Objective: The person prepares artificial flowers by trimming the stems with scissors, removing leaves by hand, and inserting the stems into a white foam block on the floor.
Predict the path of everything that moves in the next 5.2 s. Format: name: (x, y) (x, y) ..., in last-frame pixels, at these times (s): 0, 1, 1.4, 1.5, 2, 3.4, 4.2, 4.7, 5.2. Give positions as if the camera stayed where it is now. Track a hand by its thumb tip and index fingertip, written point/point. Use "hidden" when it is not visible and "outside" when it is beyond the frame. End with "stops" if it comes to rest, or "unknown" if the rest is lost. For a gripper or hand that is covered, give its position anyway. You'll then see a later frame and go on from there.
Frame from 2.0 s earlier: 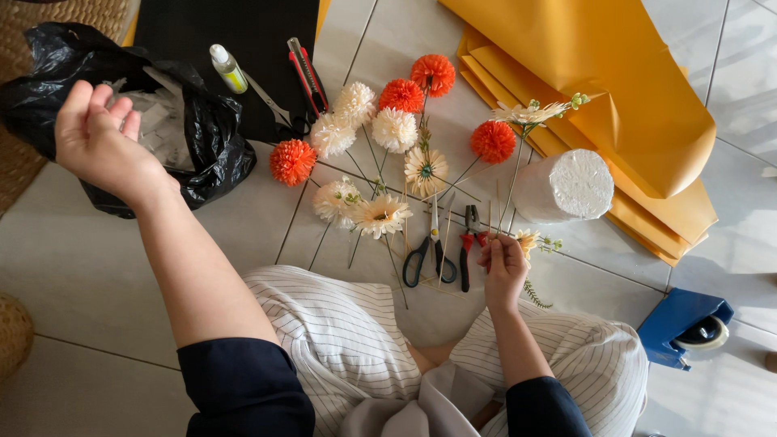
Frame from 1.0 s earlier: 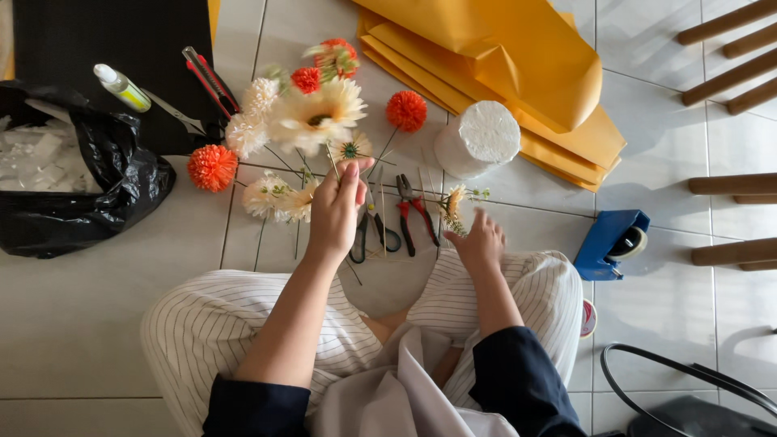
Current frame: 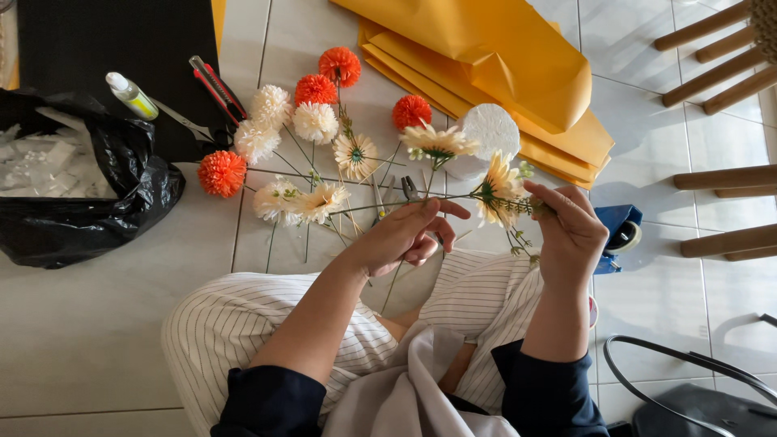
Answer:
cream daisy with green buds: (437, 143) (497, 254) (495, 323) (480, 326) (468, 228) (523, 220) (453, 227) (537, 222) (516, 227)
cream daisy with fern sprig: (500, 191) (511, 165) (538, 155) (525, 153) (612, 211) (532, 188) (451, 185) (552, 224) hidden
cream daisy with leafy stem: (322, 202) (322, 202) (322, 202) (322, 202) (322, 202) (328, 200) (420, 184) (528, 211) hidden
cream pompom flower: (277, 202) (277, 202) (277, 202) (277, 202) (277, 202) (277, 202) (277, 202) (284, 203) (296, 181)
left hand: (436, 198)/(468, 213) (462, 231)/(465, 220) (471, 234)/(497, 217) (466, 232)/(497, 212) (438, 240)/(447, 224) (339, 228)/(318, 198) (399, 195)/(403, 188) (289, 210)/(286, 208) (291, 191)/(290, 185)
right hand: (537, 201)/(533, 185) (472, 255)/(463, 235) (467, 247)/(468, 214) (466, 241)/(467, 214) (509, 234)/(518, 231) (504, 215)/(487, 223) (415, 244)/(414, 245) (481, 229)/(488, 224) (456, 243)/(465, 244)

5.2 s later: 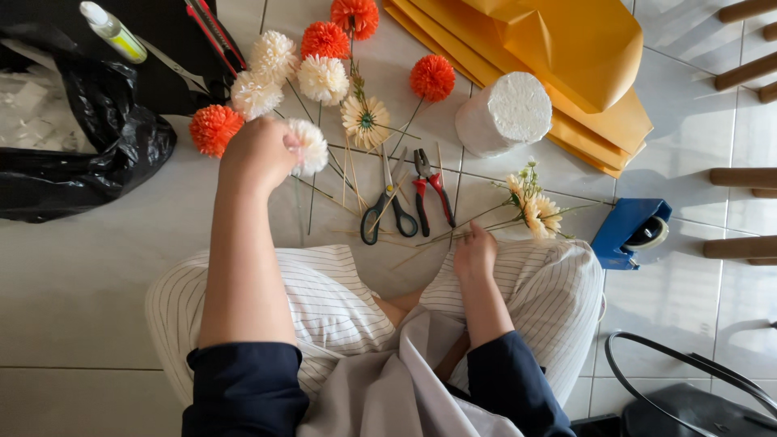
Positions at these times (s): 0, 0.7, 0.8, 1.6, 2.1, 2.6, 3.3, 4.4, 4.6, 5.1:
cream daisy with dark green calyx: (365, 120) (365, 120) (365, 120) (365, 120) (365, 120) (365, 120) (457, 141) (469, 220) stops
cream pompom flower: (303, 147) (418, 153) (419, 143) (425, 174) (482, 186) (486, 200) stops
cream pompom flower: (323, 79) (323, 79) (323, 79) (323, 79) (319, 83) (340, 41) (366, 53) (487, 182) (461, 152) (461, 152)
orange pompom flower: (354, 16) (354, 16) (354, 16) (354, 16) (354, 16) (354, 16) (354, 16) (354, 16) (372, 14) (359, 19)
thin wooden skewer: hidden hidden hidden hidden hidden hidden hidden hidden (368, 197) (394, 171)
left hand: (297, 157)/(297, 151) (399, 159)/(413, 149) (400, 161)/(419, 151) (334, 150)/(330, 140) (308, 146)/(313, 141) (335, 128)/(336, 121) (382, 142)/(382, 135) (363, 156)/(354, 147) (356, 143)/(353, 135) (349, 143)/(346, 129)
right hand: (470, 225)/(479, 225) (401, 224)/(392, 213) (402, 227)/(399, 207) (380, 195)/(385, 172) (453, 215)/(456, 206) (442, 194)/(456, 178) (402, 193)/(396, 190) (404, 255)/(426, 245) (387, 235)/(403, 216) (379, 245)/(414, 228)

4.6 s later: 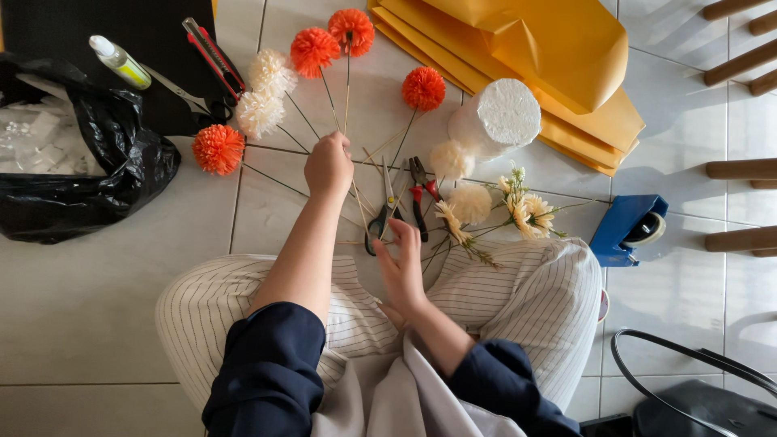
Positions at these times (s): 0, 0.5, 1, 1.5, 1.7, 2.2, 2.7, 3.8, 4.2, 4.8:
orange pompom flower: (314, 51) (318, 64) (322, 68) outside outside outside outside (303, 122) (294, 118) (310, 121)
orange pompom flower: (351, 32) (341, 37) stops
black-handled scissors: (388, 210) (388, 210) (381, 234) (431, 357) (539, 361) (437, 209) (434, 200) (349, 266) (326, 264) (296, 267)
thin wooden skewer: (361, 206) (385, 179) (385, 178) (368, 153) (400, 182) (443, 232) (443, 235) (410, 321) (400, 328) (398, 332)
left hand: (346, 154)/(343, 147) (340, 155)/(336, 141) (400, 176)/(387, 162) (366, 137)/(351, 114) (401, 187)/(396, 164) (447, 229)/(445, 201) (444, 228)/(444, 202) (349, 173)/(343, 167) (337, 169)/(330, 161) (344, 173)/(339, 167)
right hand: (379, 242)/(395, 222) (374, 252)/(408, 235) (375, 253)/(394, 268) (439, 353)/(434, 331) (494, 323)/(468, 296) (441, 239)/(428, 206) (446, 242)/(436, 234) (403, 337)/(401, 298) (403, 333)/(385, 310) (398, 332)/(378, 311)

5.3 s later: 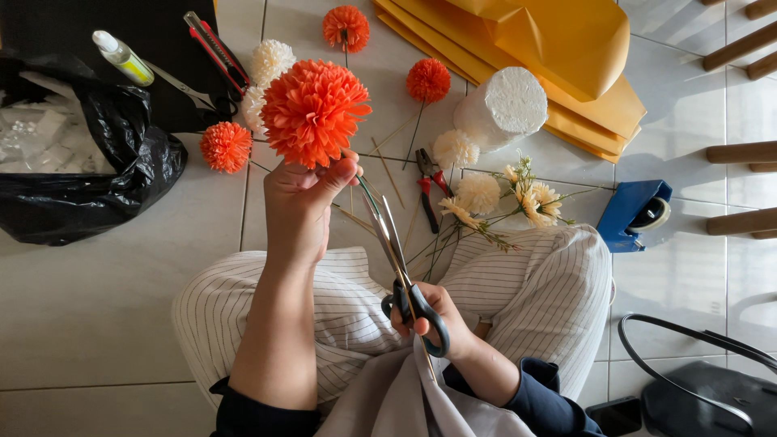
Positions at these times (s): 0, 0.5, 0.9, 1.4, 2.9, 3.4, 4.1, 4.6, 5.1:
orange pompom flower: (314, 112) (306, 112) (310, 110) (310, 105) (353, 120) (337, 78) (355, 65) (359, 63) (388, 40)
black-handled scissors: (404, 285) (399, 267) (394, 275) (389, 261) (414, 238) (399, 197) (403, 189) (404, 184) (417, 170)
thin wooden skewer: (419, 328) (412, 315) (405, 314) (402, 305) (430, 278) (426, 244) (424, 238) (410, 223) (425, 222)
left hand: (354, 163)/(349, 158) (350, 158)/(346, 154) (347, 157)/(344, 151) (345, 151)/(344, 146) (373, 151)/(376, 148) (355, 110)/(360, 110) (367, 102)/(369, 105) (371, 102)/(372, 101) (372, 111)/(376, 118)
right hand: (421, 331)/(394, 319) (416, 313)/(382, 305) (403, 314)/(386, 311) (392, 299)/(388, 302) (427, 252)/(411, 273) (412, 211)/(404, 237) (400, 210)/(400, 231) (409, 206)/(397, 232) (414, 195)/(411, 217)

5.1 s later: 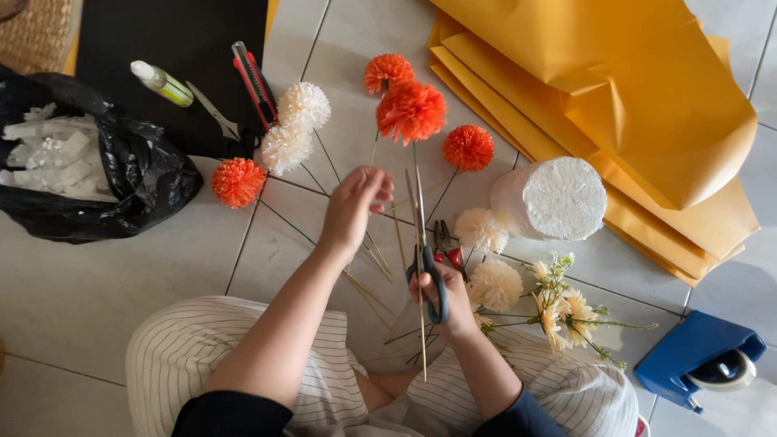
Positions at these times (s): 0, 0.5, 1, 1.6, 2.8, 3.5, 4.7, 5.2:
orange pompom flower: (412, 112) (440, 118) (405, 128) (401, 162) stops
black-handled scissors: (424, 249) (432, 241) (423, 237) (385, 252) stops
thin wooden skewer: (422, 303) (414, 292) (411, 302) (379, 238) (399, 246) (399, 257) (415, 279) (409, 269)
left hand: (386, 178)/(392, 182) (426, 236)/(426, 228) (415, 253)/(421, 246) (375, 198)/(372, 186) (388, 177)/(392, 178) (389, 177)/(395, 182) (406, 205)/(406, 211) (362, 161)/(375, 160)
right hand: (416, 272)/(411, 290) (432, 255)/(412, 272) (422, 252)/(416, 275) (398, 280)/(414, 273) (405, 275)/(396, 274) (400, 285)/(394, 284) (420, 315)/(420, 318) (408, 302)/(399, 302)

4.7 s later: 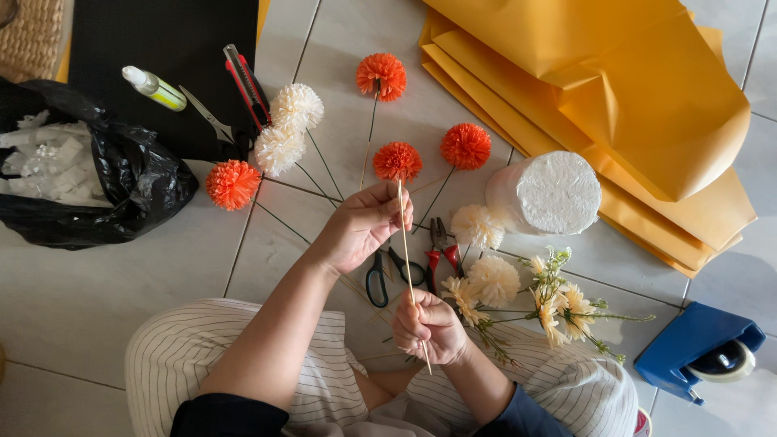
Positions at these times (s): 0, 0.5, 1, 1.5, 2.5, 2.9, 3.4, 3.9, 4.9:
thin wooden skewer: (410, 277) (405, 268) (406, 255) (402, 255) (390, 258) (381, 275) (383, 253) (386, 250) (430, 251)
left hand: (399, 203)/(399, 209) (354, 161)/(368, 159) (405, 194)/(406, 193) (375, 175)/(380, 178) (348, 160)/(347, 163) (98, 140)/(139, 139) outside outside (319, 176)/(316, 175)
right hand: (416, 312)/(416, 316) (405, 299)/(396, 300) (408, 283)/(400, 279) (412, 278)/(398, 281) (408, 289)/(402, 295) (392, 299)/(387, 307) (389, 273)/(383, 275) (388, 270)/(385, 274) (375, 288)/(386, 268)

